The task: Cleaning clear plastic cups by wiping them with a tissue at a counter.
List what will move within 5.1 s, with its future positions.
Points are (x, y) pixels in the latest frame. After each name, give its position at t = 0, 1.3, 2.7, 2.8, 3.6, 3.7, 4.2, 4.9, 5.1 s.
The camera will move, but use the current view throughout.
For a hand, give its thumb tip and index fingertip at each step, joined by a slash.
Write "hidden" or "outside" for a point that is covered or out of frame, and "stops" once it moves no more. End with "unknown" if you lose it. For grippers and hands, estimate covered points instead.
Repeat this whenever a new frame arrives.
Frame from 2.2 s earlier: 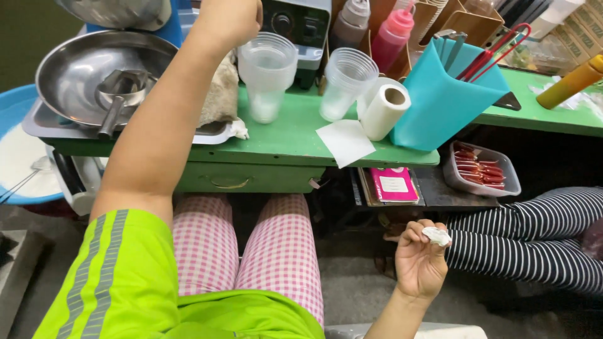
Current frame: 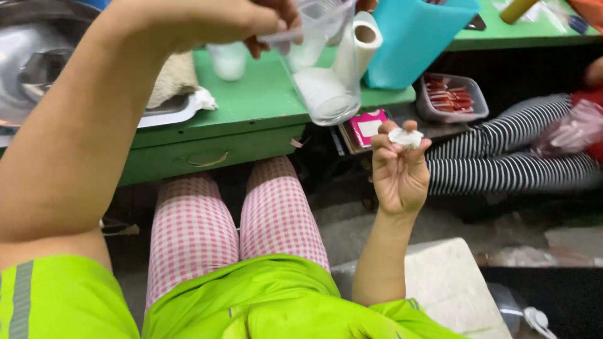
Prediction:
crumpled white tissue: (405, 138) (308, 127) (288, 138) (283, 143) (261, 143) (258, 138) (263, 139) (223, 155) (229, 148)
clear plastic cup: (318, 64) (277, 147) (272, 146) (271, 145) (258, 158) (252, 160) (239, 176) (224, 176) (221, 176)
left hand: (285, 40)/(299, 48) (266, 124)/(273, 143) (283, 166)/(280, 167) (280, 165)/(278, 167) (257, 170)/(259, 174) (251, 176)/(254, 178) (232, 206)/(237, 206) (210, 164)/(223, 171) (198, 165)/(219, 177)
right hand: (425, 145)/(412, 126) (316, 128)/(325, 126) (283, 142)/(294, 135) (278, 150)/(290, 147) (256, 145)/(269, 141) (252, 146)/(267, 141) (262, 143)/(280, 135) (217, 160)/(224, 167) (227, 152)/(237, 154)

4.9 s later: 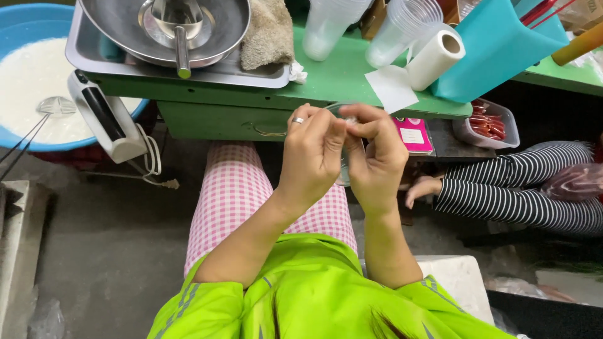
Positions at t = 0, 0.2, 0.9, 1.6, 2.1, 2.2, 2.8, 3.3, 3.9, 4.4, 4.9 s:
crumpled white tissue: (351, 121) (356, 116) (365, 109) (378, 123) (384, 127) (382, 123) (364, 123) (359, 137) (392, 133) (377, 140) (385, 147)
clear plastic cup: (343, 141) (345, 139) (348, 141) (356, 148) (363, 157) (358, 154) (347, 146) (349, 147) (364, 155) (352, 145) (354, 145)
left hand: (341, 126)/(336, 137) (334, 124)/(336, 142) (338, 132)/(336, 153) (353, 149)/(345, 164) (336, 151)/(339, 169) (338, 139)/(340, 158) (339, 132)/(334, 155) (343, 139)/(334, 161) (349, 153)/(340, 171) (359, 156)/(335, 179) (370, 174)/(341, 191)
right hand: (342, 125)/(349, 132) (352, 119)/(361, 123) (363, 113)/(371, 117) (376, 124)/(371, 109) (383, 123)/(372, 118) (381, 121)/(371, 117) (366, 117)/(372, 110) (355, 136)/(366, 125) (390, 129)/(384, 123) (378, 142)/(388, 131) (389, 153)/(394, 146)

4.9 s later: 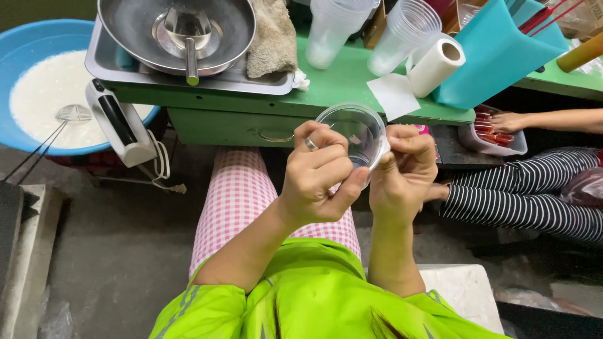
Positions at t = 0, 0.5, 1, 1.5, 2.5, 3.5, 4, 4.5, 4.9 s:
crumpled white tissue: (383, 147) (371, 166) (402, 142) (374, 138) (341, 124) (405, 150) (433, 158) (436, 159) (427, 172)
clear plastic cup: (351, 143) (379, 217) (336, 184) (323, 168) (326, 146) (404, 140) (439, 155) (441, 171) (424, 163)
left hand: (367, 170)/(339, 189) (386, 225)/(352, 231) (314, 155)/(305, 185) (289, 102)/(292, 147) (289, 114)/(305, 155) (416, 150)/(389, 170) (448, 170)/(414, 184) (451, 186)/(406, 197) (435, 177)/(393, 190)
right hand: (387, 152)/(393, 147) (408, 181)/(374, 142) (399, 139)/(397, 121) (388, 136)/(389, 130) (339, 126)/(348, 120) (404, 154)/(412, 150) (428, 167)/(436, 166) (433, 166)/(439, 166) (421, 173)/(432, 150)

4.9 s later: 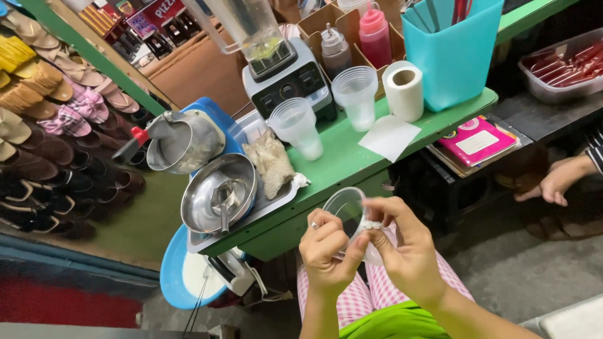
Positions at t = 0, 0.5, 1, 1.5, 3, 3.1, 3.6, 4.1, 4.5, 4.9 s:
crumpled white tissue: (370, 225) (354, 225) (366, 236) (346, 223) (352, 245) (339, 262) (417, 173) (469, 170) (503, 165) (481, 159)
clear plastic cup: (355, 223) (342, 247) (359, 265) (339, 222) (355, 288) (371, 297) (324, 203) (331, 54) (353, 94) (349, 99)
left hand: (364, 233)/(345, 258) (345, 271)/(322, 288) (340, 297)/(328, 295) (347, 228)/(344, 227) (311, 319)/(325, 307) (314, 325)/(332, 309) (294, 224)/(307, 220) (346, 51)/(340, 52) (363, 81)/(357, 92) (440, 130)/(431, 119)
right hand: (367, 228)/(363, 206) (353, 232)/(338, 216) (365, 242)/(352, 235) (352, 224)/(340, 218) (354, 245)/(359, 240) (345, 259)/(347, 253) (420, 170)/(417, 171) (478, 164)/(468, 168) (515, 160)/(507, 163) (490, 167)/(499, 157)

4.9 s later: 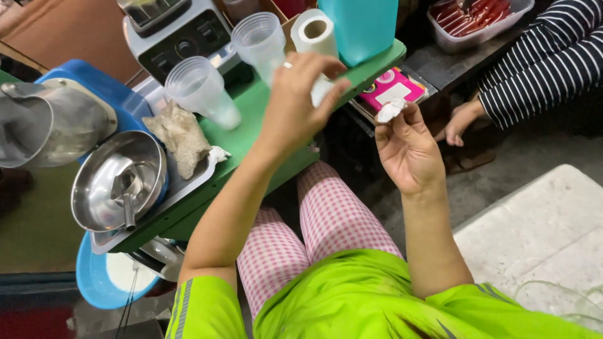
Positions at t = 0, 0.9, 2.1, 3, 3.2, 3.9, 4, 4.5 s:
crumpled white tissue: (391, 110) (325, 128) (310, 140) (304, 130) (290, 129) (294, 147) (295, 143) (304, 137)
left hand: (349, 83)/(340, 71) (319, 130)/(323, 124) (292, 135)/(297, 133) (294, 136)/(291, 129) (287, 134)/(288, 133) (279, 138)/(291, 141) (275, 134)/(285, 131) (295, 143)/(292, 137)
right hand: (399, 117)/(406, 107) (340, 132)/(349, 131) (330, 129)/(327, 130) (324, 122)/(320, 118) (306, 130)/(302, 122) (305, 133)/(302, 130) (309, 129)/(308, 127) (302, 134)/(308, 125)

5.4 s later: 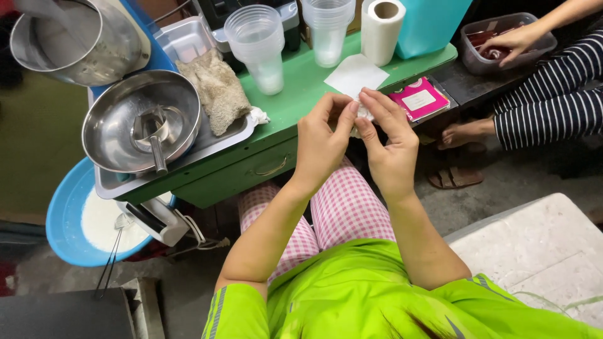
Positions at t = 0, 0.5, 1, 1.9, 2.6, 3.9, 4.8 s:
crumpled white tissue: (363, 113) (359, 110) (366, 111) (409, 110) (436, 109) (429, 98) (314, 118)
clear plastic cup: (256, 40) (256, 40) (256, 40) (258, 40) (260, 36) (346, 91) (329, 147)
left hand: (354, 103)/(356, 105) (345, 101)/(348, 103) (363, 111)/(357, 108) (243, 10)/(243, 8) (252, 10)/(234, 16) (300, 94)/(315, 80) (314, 125)/(318, 129)
right hand: (357, 118)/(362, 96) (354, 121)/(363, 97) (380, 109)/(374, 105) (414, 109)/(402, 102) (441, 108)/(430, 100) (430, 101)/(445, 95) (316, 125)/(315, 116)

